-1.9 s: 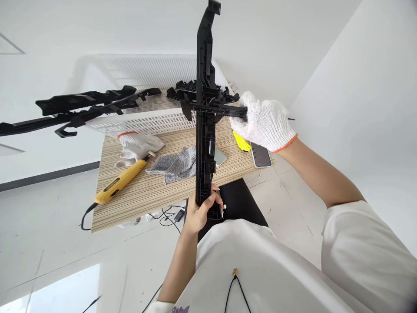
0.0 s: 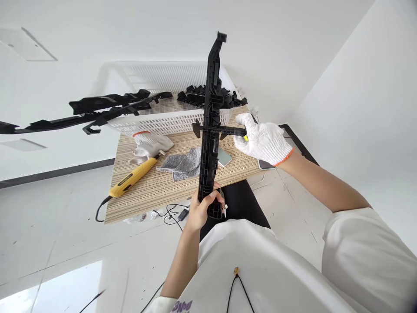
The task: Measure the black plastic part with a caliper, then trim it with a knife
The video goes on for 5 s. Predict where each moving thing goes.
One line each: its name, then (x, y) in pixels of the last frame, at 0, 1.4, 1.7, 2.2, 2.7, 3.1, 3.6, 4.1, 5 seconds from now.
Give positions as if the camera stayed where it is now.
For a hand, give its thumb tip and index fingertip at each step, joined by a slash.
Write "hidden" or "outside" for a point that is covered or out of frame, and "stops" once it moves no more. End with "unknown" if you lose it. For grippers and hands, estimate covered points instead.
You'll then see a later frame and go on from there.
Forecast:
long black plastic part: (210, 137) (209, 137) (208, 139) (204, 137) (204, 135) (204, 138) (203, 133) (205, 134) (201, 139)
black caliper: (226, 130) (223, 142) (224, 143) (227, 152) (220, 165) (222, 167) (220, 178) (221, 178) (227, 186)
left hand: (217, 191)/(217, 186) (216, 189)/(216, 185) (216, 188)/(216, 184) (227, 195)/(223, 183) (227, 196)/(224, 181) (225, 191)/(223, 175) (230, 197)/(225, 193) (228, 198)/(222, 175) (228, 200)/(221, 172)
right hand: (241, 134)/(242, 119) (239, 146)/(237, 123) (235, 145)/(240, 129) (238, 153)/(240, 136) (234, 165)/(231, 151) (228, 168)/(234, 155) (233, 175)/(232, 162) (230, 177)/(235, 167) (237, 182)/(240, 172)

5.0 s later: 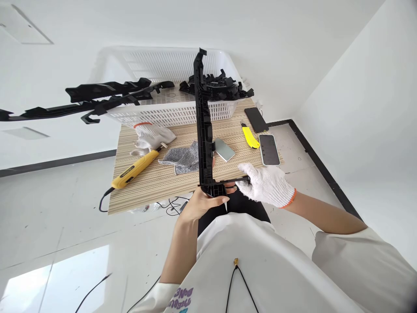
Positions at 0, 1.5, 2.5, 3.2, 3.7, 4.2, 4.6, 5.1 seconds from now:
long black plastic part: (204, 132) (211, 126) (214, 130) (214, 130) (201, 128) (197, 148) (103, 170) (186, 159)
black caliper: (229, 182) (238, 137) (231, 138) (232, 106) (219, 102) (213, 97) (231, 78) (228, 114)
left hand: (230, 197)/(223, 167) (232, 208)/(230, 173) (225, 209)/(223, 183) (220, 211)/(209, 195) (209, 221)/(202, 201) (210, 207)/(217, 192) (209, 206)/(202, 174) (186, 182)/(214, 173)
right hand: (240, 178)/(243, 168) (247, 141)/(256, 138) (248, 135)/(250, 131) (242, 113)/(252, 106) (235, 110)/(240, 106) (230, 105)/(243, 104) (251, 95)/(258, 96) (242, 117)/(248, 114)

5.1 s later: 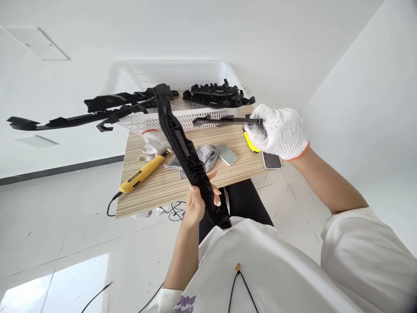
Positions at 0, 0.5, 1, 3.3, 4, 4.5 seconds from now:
long black plastic part: (192, 163) (211, 164) (212, 161) (233, 146) (222, 151) (224, 153)
black caliper: (231, 120) (228, 121) (232, 111) hidden (246, 109) (245, 114)
left hand: (193, 185)/(218, 177) (207, 177)/(224, 174) (206, 176)/(225, 176) (231, 190)/(234, 199) (223, 186)/(226, 193) (224, 186)/(226, 192)

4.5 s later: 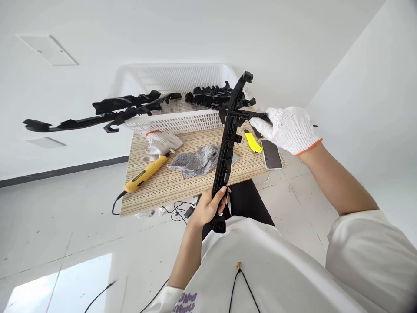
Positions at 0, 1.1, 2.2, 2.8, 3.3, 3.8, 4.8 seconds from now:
long black plastic part: (226, 154) (218, 150) (216, 152) (220, 154) (219, 154) (230, 148) (232, 143)
black caliper: (246, 115) (247, 115) (238, 130) (239, 127) (238, 129) (226, 134) (249, 124)
left hand: (226, 186)/(228, 192) (223, 185)/(226, 192) (222, 183)/(225, 189) (223, 183)/(226, 189) (223, 183)/(226, 189) (235, 186)/(239, 191) (230, 193)/(231, 203)
right hand: (254, 121)/(269, 124) (255, 122)/(263, 128) (252, 132)/(260, 135) (253, 133)/(257, 120) (254, 134)/(258, 130) (222, 155)/(235, 162) (264, 131)/(269, 124)

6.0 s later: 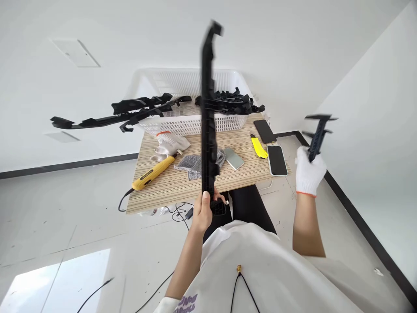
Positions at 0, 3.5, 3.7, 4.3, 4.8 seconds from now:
long black plastic part: (208, 130) (175, 187) (189, 197) (211, 185) (209, 186)
black caliper: (318, 136) (355, 141) (358, 173) (228, 178) (222, 180)
left hand: (207, 189)/(217, 193) (187, 236)/(206, 225) (196, 252)/(215, 232) (222, 229)/(223, 218) (218, 231)/(220, 224)
right hand: (296, 152)/(291, 150) (336, 165)/(340, 184) (340, 199)/(347, 204) (235, 185)/(243, 172) (236, 182)/(235, 172)

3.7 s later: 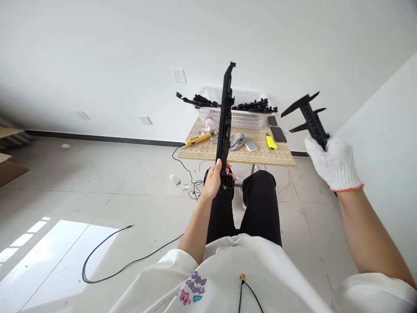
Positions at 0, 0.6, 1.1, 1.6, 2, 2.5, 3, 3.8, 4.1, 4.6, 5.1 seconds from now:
long black plastic part: (225, 129) (231, 149) (230, 148) (228, 146) (217, 134) (221, 143) (233, 145) (217, 144) (219, 144) (217, 136) (215, 118)
black caliper: (312, 120) (243, 149) (239, 149) (238, 149) (229, 138) (232, 143) (246, 144) (243, 150) (243, 151) (242, 144) (247, 159)
left hand: (221, 157)/(229, 165) (232, 178)/(233, 177) (229, 176)/(231, 176) (228, 176)/(229, 176) (221, 164)/(222, 164) (219, 174)/(220, 173) (231, 171)/(232, 170) (218, 179)/(218, 178) (220, 179)/(220, 178) (229, 177)/(226, 173) (230, 158)/(228, 159)
right hand: (304, 137)/(312, 147) (247, 152)/(254, 149) (248, 150)/(248, 147) (246, 150)/(253, 153) (238, 138)/(244, 143) (234, 146)/(248, 151) (245, 145)/(261, 151) (256, 149)/(259, 157) (256, 152)/(258, 156) (247, 145)/(256, 157) (248, 162)/(268, 169)

